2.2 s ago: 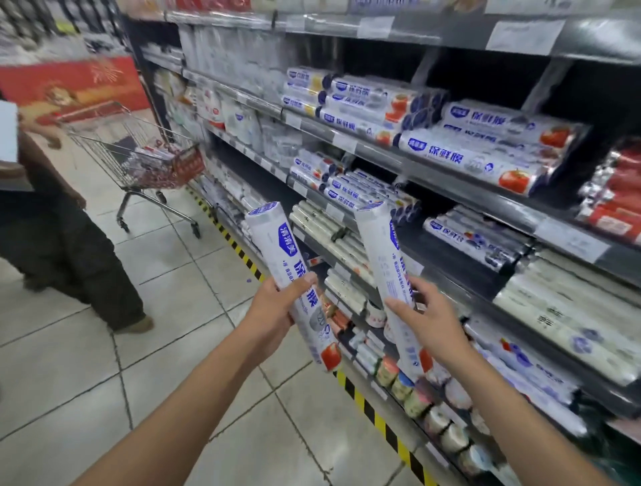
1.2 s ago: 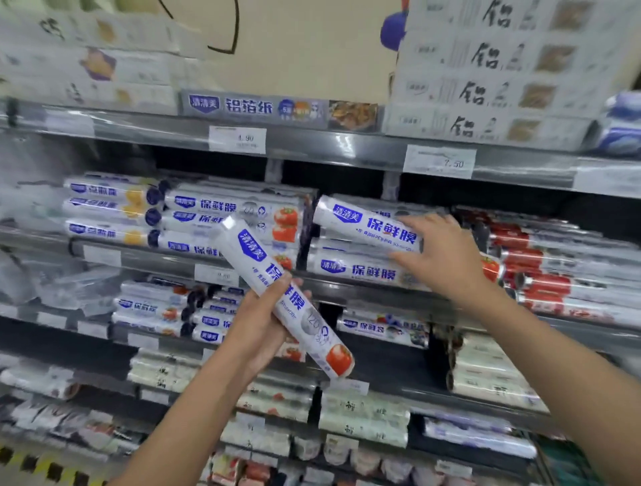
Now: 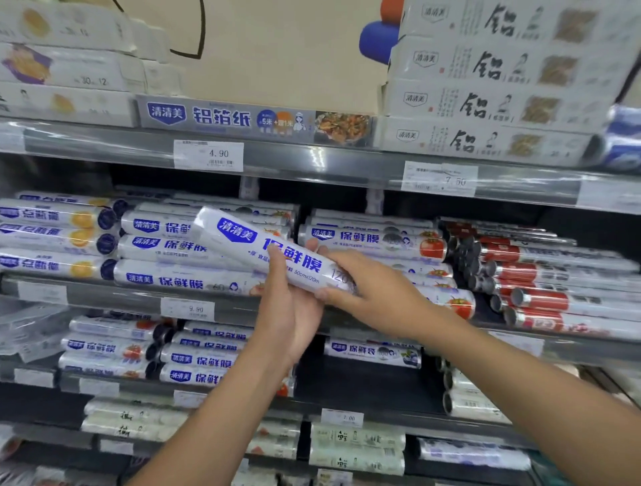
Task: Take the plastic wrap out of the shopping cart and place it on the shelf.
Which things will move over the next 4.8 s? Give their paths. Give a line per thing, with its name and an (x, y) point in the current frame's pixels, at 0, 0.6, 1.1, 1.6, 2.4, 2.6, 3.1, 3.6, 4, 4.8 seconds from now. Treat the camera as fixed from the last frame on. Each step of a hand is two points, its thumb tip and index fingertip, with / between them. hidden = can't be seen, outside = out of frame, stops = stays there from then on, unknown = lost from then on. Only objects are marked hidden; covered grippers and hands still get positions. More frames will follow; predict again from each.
white plastic wrap roll: (285, 256) (373, 254) stops
left hand: (275, 244)/(318, 242) (339, 322)/(336, 282) (367, 335)/(362, 296) outside outside outside outside outside outside outside
right hand: (317, 290)/(316, 257) (388, 269)/(388, 238) (447, 289)/(445, 267) outside outside outside outside outside outside outside

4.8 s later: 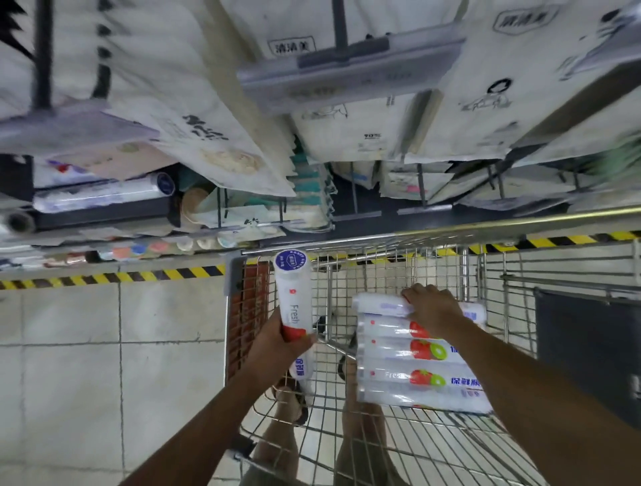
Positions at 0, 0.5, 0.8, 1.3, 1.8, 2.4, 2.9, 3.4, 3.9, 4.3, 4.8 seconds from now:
white plastic wrap roll: (296, 321) (205, 374) outside hidden hidden hidden hidden hidden hidden hidden hidden
white plastic wrap roll: (419, 309) (305, 343) (20, 480) outside outside hidden hidden hidden hidden hidden hidden
left hand: (317, 341)/(305, 312) (240, 403)/(222, 362) outside outside unknown
right hand: (408, 316)/(405, 293) (305, 364)/(299, 333) (27, 476)/(0, 452) unknown

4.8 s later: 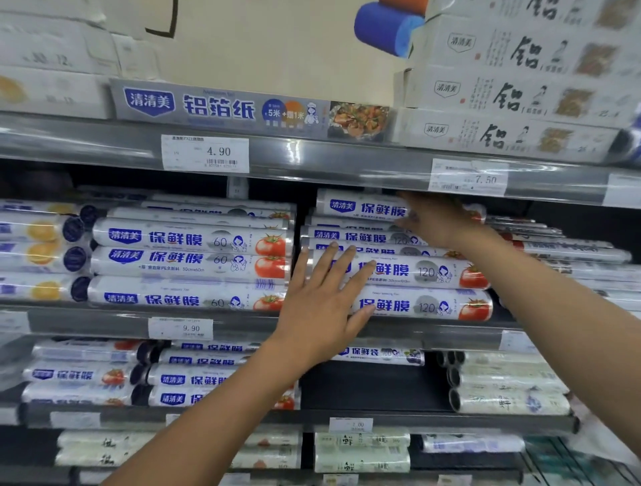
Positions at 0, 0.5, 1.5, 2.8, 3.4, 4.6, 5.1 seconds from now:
white plastic wrap roll: (399, 209) (380, 207) stops
left hand: (372, 303)/(369, 260) (365, 302)/(365, 259) outside/(575, 439) outside outside outside outside
right hand: (393, 221)/(394, 188) (378, 220)/(378, 191) outside outside outside outside outside

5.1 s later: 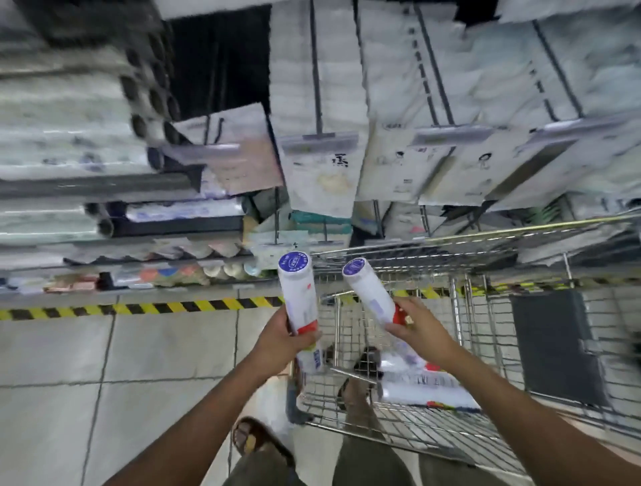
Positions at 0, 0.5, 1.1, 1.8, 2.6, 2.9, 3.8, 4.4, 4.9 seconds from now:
white plastic wrap roll: (302, 313) outside outside outside outside outside outside outside hidden
white plastic wrap roll: (385, 311) (15, 356) outside outside hidden hidden outside hidden hidden
left hand: (316, 339)/(310, 315) outside outside outside outside outside outside unknown
right hand: (383, 328)/(385, 302) (53, 358)/(48, 325) outside outside outside unknown

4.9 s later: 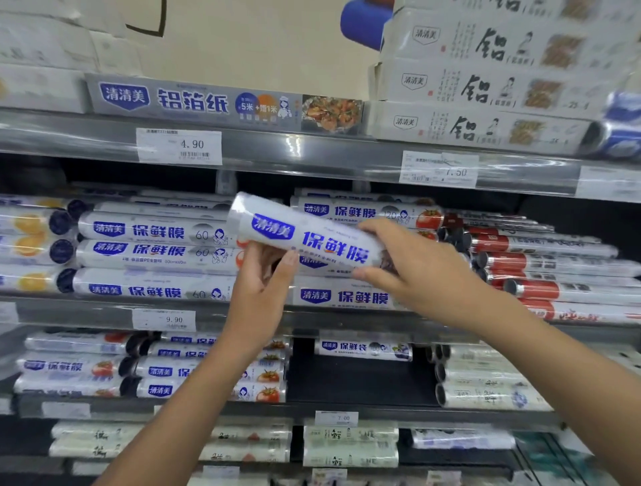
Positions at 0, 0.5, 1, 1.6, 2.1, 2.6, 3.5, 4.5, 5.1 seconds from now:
white plastic wrap roll: (335, 246) (371, 221) stops
left hand: (294, 252)/(292, 235) (324, 303)/(323, 260) (345, 311)/(346, 282) outside outside outside outside outside outside
right hand: (352, 272)/(355, 229) (375, 232)/(371, 203) (431, 253)/(431, 231) outside outside outside outside outside outside

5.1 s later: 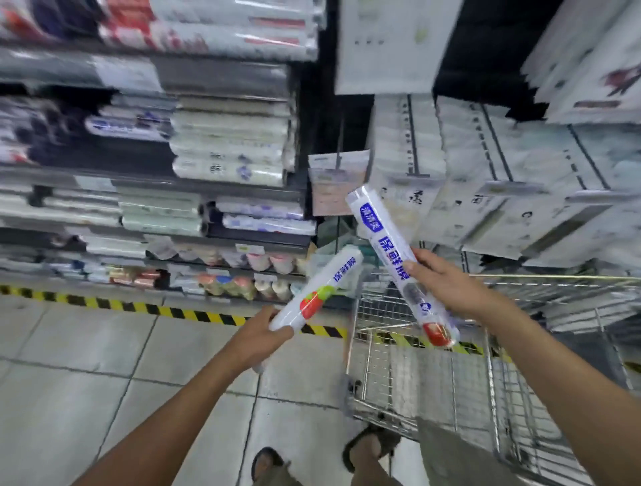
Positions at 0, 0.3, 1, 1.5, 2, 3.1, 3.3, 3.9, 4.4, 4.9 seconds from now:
white plastic wrap roll: (403, 267) (246, 266) outside outside outside outside stops
white plastic wrap roll: (309, 301) (133, 300) outside outside outside outside outside outside outside outside
left hand: (295, 329)/(286, 319) (136, 342)/(138, 318) outside outside outside outside outside outside outside outside
right hand: (404, 260)/(396, 258) (245, 240)/(232, 252) outside outside outside outside outside outside outside outside

